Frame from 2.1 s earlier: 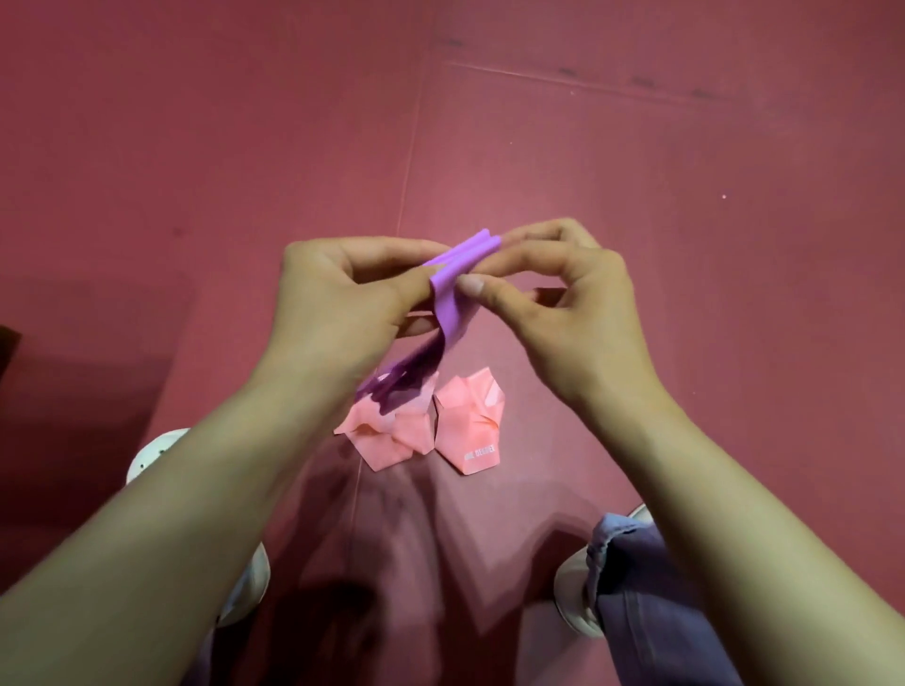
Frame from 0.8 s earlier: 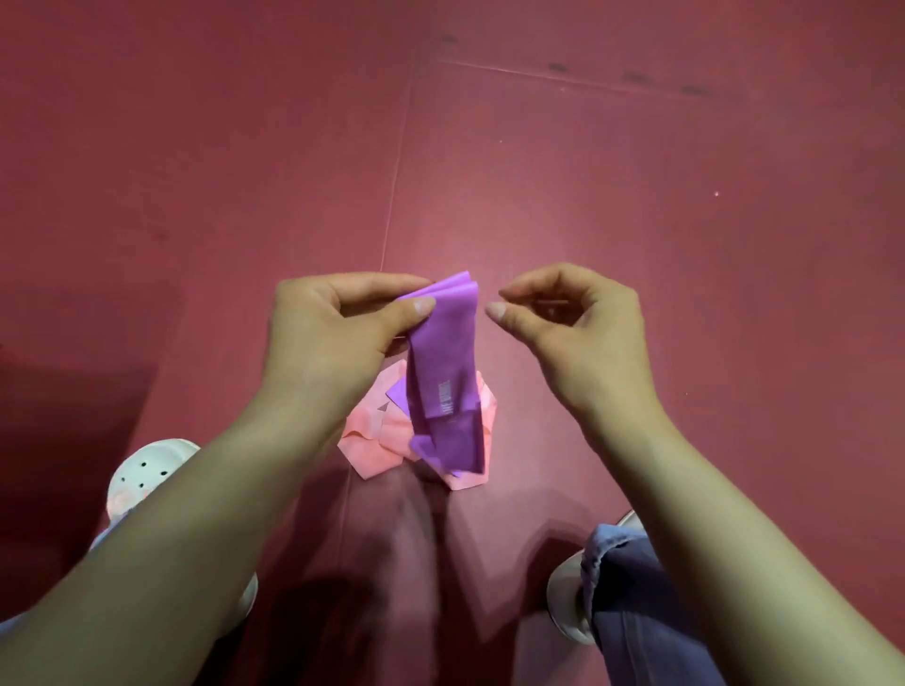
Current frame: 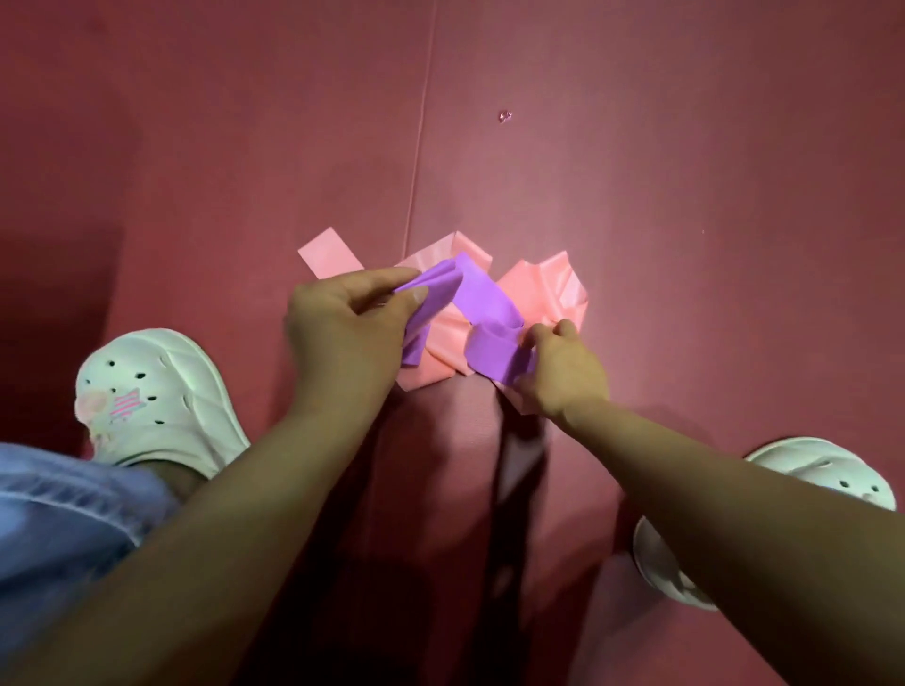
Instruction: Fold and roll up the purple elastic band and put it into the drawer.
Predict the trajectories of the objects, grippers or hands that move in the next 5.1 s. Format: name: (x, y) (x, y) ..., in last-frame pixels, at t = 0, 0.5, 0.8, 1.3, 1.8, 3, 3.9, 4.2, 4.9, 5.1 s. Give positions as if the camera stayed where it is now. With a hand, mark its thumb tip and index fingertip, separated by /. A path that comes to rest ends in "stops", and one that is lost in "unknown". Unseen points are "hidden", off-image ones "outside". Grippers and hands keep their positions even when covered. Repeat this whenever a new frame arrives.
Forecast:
bunch of purple elastic bands: (428, 297) (488, 238) hidden hidden hidden hidden hidden hidden hidden hidden
left hand: (413, 292)/(418, 259) (464, 240)/(465, 207) unknown
right hand: (524, 371)/(530, 343) (537, 324)/(558, 294) unknown

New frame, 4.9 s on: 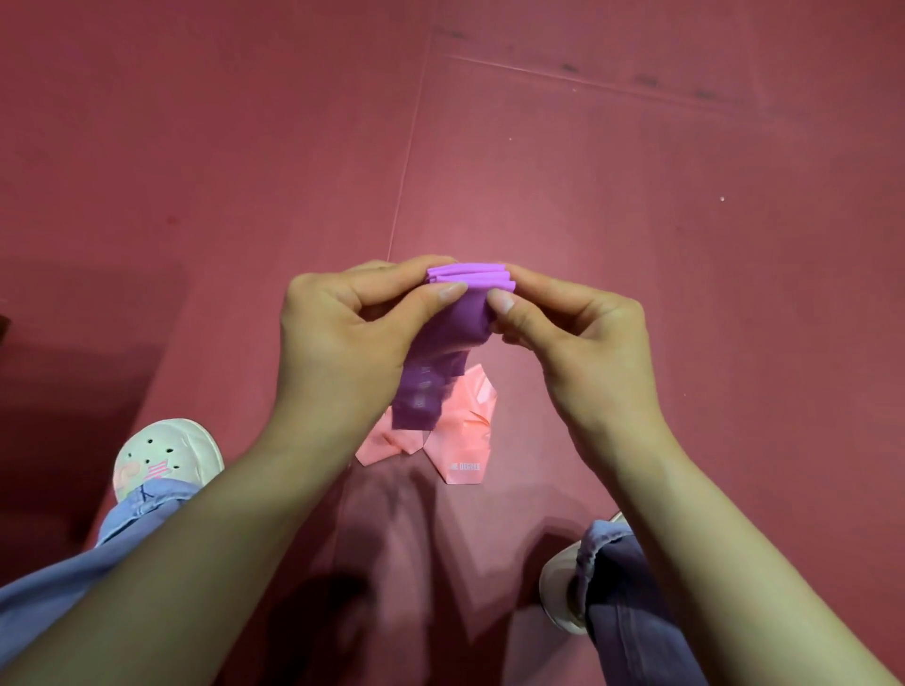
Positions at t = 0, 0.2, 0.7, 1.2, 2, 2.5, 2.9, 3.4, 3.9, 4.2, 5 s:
bunch of purple elastic bands: (452, 325) (457, 334) (477, 353) (479, 356) (459, 347) (474, 318) (449, 348) (471, 312) (471, 323) (463, 319) (469, 327)
left hand: (454, 282)/(465, 254) (445, 285)/(456, 263) (474, 324)/(481, 258) (463, 329)/(470, 294) (433, 305)/(439, 256) (447, 297)/(445, 239) (430, 267)/(432, 247) (461, 278)/(472, 255) (469, 275)/(464, 295) (476, 244)/(456, 299) (474, 281)/(469, 261)
right hand: (492, 300)/(487, 266) (491, 296)/(478, 288) (497, 299)/(520, 285) (493, 297)/(512, 294) (482, 308)/(487, 293) (501, 282)/(508, 270) (472, 318)/(484, 274) (492, 287)/(489, 304) (485, 275)/(488, 293) (479, 303)/(480, 280) (510, 258)/(489, 343)

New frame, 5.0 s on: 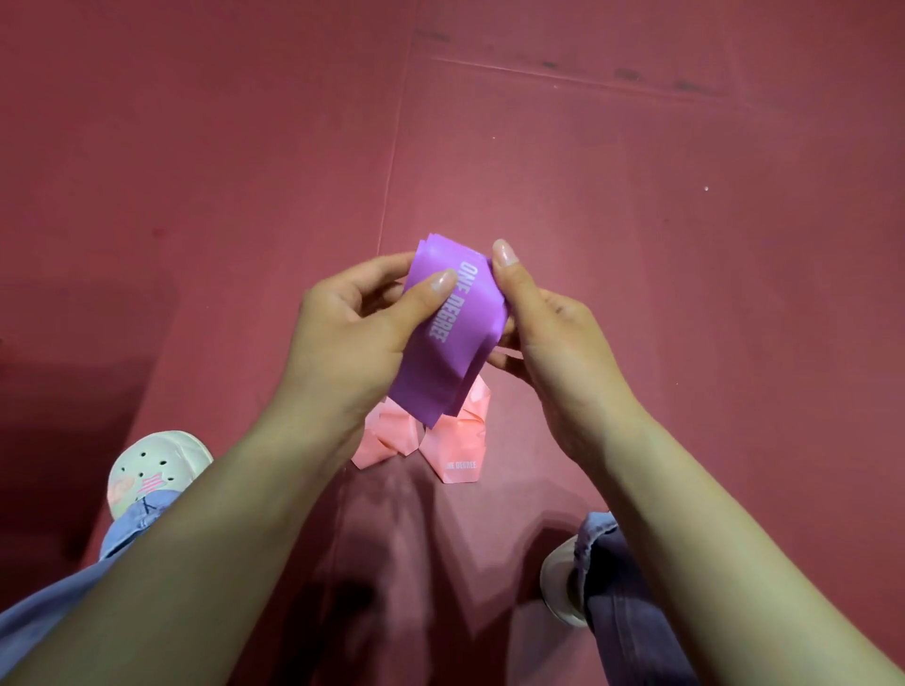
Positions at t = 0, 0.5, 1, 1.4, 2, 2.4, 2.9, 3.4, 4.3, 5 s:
bunch of purple elastic bands: (450, 324) (444, 323) (446, 306) (432, 308) (425, 311) (455, 297) (439, 294) (449, 295) (440, 320) (418, 334)
left hand: (452, 278)/(447, 259) (435, 263)/(439, 283) (462, 275)/(440, 249) (440, 229)/(417, 286) (421, 228)/(423, 288) (448, 268)/(442, 257) (442, 246)/(439, 283) (387, 209)/(429, 242) (474, 315)/(441, 289) (456, 342)/(399, 288)
right hand: (486, 254)/(472, 339) (458, 298)/(466, 264) (482, 260)/(456, 307) (442, 303)/(452, 266) (432, 313)/(452, 253) (471, 270)/(464, 274) (447, 302)/(460, 259) (477, 277)/(454, 285) (477, 317)/(466, 286) (428, 319)/(416, 354)

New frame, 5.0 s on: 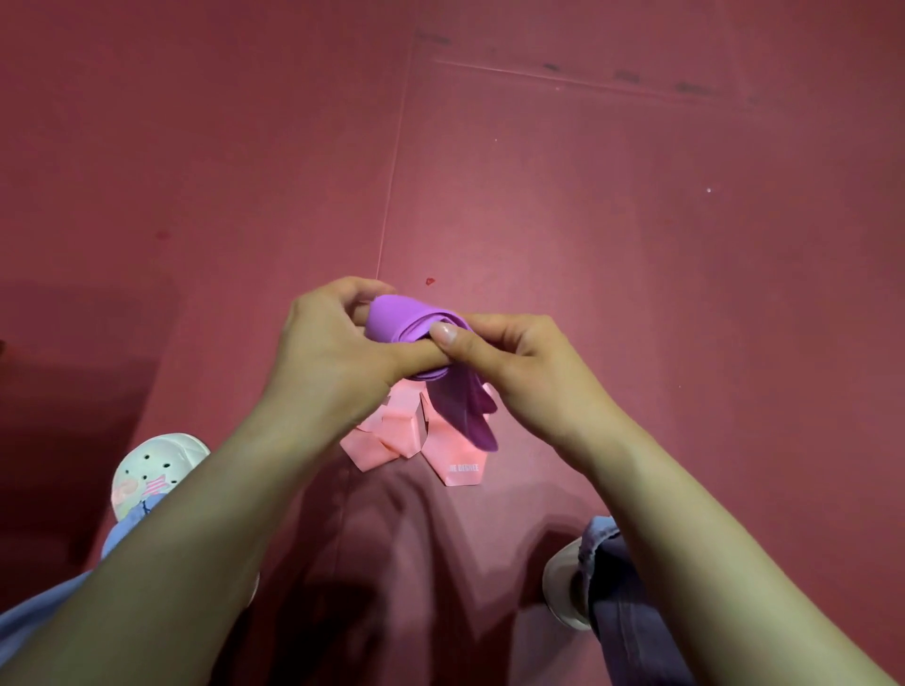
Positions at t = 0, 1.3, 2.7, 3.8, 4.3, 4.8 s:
bunch of purple elastic bands: (421, 339) (431, 327) (404, 300) (412, 315) (431, 305) (430, 298)
left hand: (459, 347)/(402, 292) (482, 341)/(409, 274) (416, 252)/(414, 291) (401, 250)/(379, 291) (455, 305)/(435, 303) (455, 317)/(447, 296)
right hand: (431, 325)/(420, 359) (492, 322)/(446, 307) (436, 344)/(419, 352) (376, 357)/(432, 331) (427, 334)/(432, 289) (441, 333)/(434, 302)

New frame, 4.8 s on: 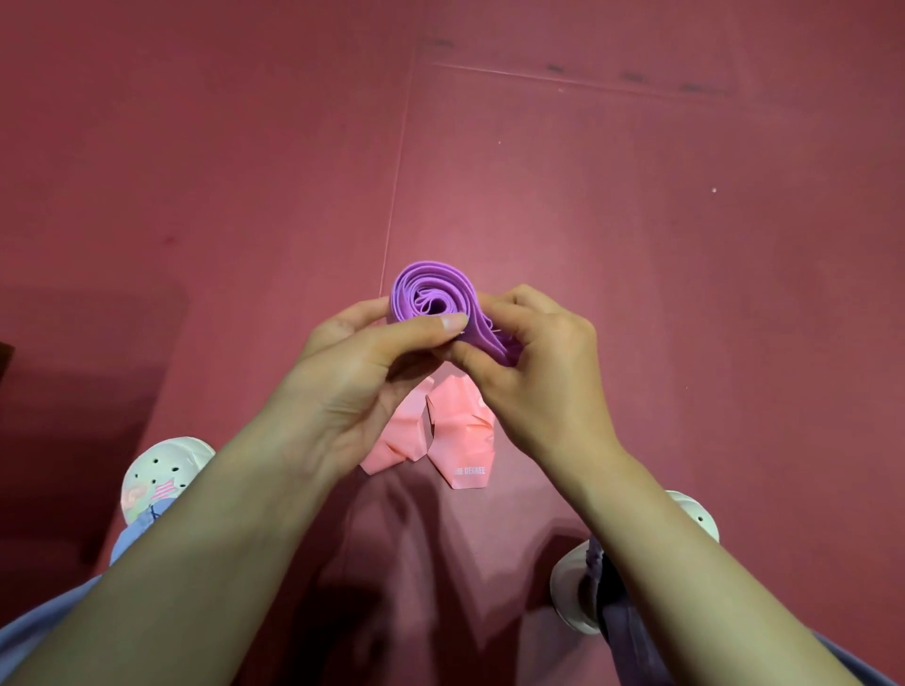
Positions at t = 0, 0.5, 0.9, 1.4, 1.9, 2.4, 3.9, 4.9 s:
bunch of purple elastic bands: (437, 303) (420, 307) (433, 325) (415, 310) (401, 314) (425, 314) (456, 316) (460, 317)
left hand: (463, 322)/(454, 300) (472, 316)/(445, 299) (439, 271)/(458, 304) (447, 273)/(450, 291) (432, 269)/(427, 289) (418, 259)/(461, 317) (452, 289)/(423, 273) (463, 314)/(423, 270)
right hand: (449, 337)/(441, 306) (441, 336)/(444, 306) (443, 341)/(441, 309) (446, 328)/(438, 297) (438, 335)/(434, 339) (400, 343)/(425, 308) (448, 328)/(446, 283) (462, 332)/(463, 279)

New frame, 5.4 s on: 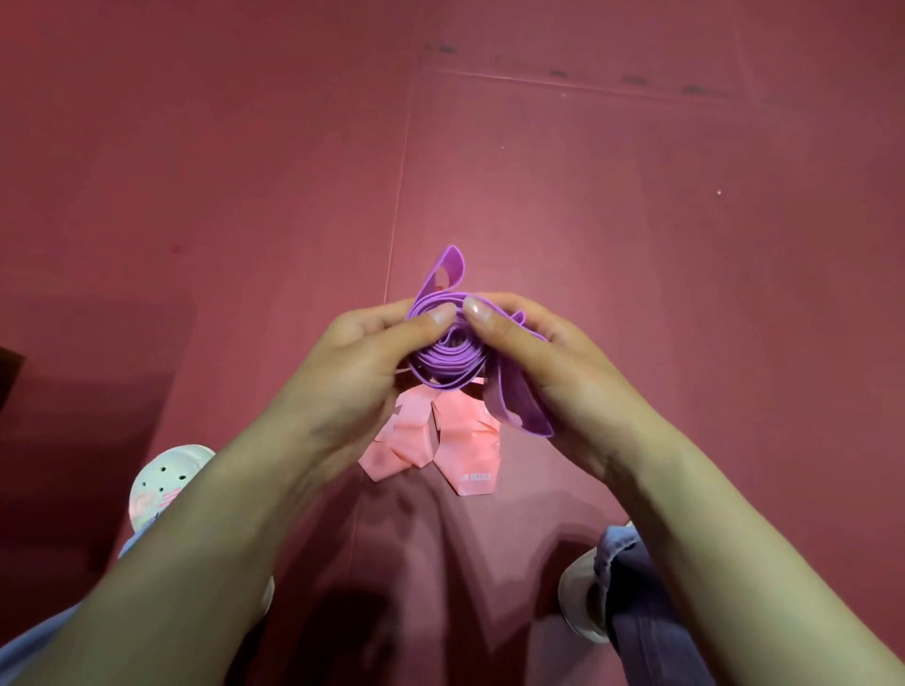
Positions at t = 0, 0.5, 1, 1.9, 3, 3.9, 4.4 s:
bunch of purple elastic bands: (455, 341) (459, 383) (448, 381) (439, 329) (482, 341) (424, 344) (425, 350)
left hand: (449, 326)/(477, 321) (466, 377)/(480, 390) (457, 382)/(464, 347) (447, 308)/(389, 266) (449, 344)/(461, 302) (460, 325)/(415, 311) (433, 290)/(462, 330)
right hand: (467, 307)/(441, 319) (477, 349)/(450, 292) (469, 337)/(474, 334) (476, 309)/(472, 330) (456, 338)/(448, 345) (391, 410)/(449, 327) (396, 390)/(425, 330)

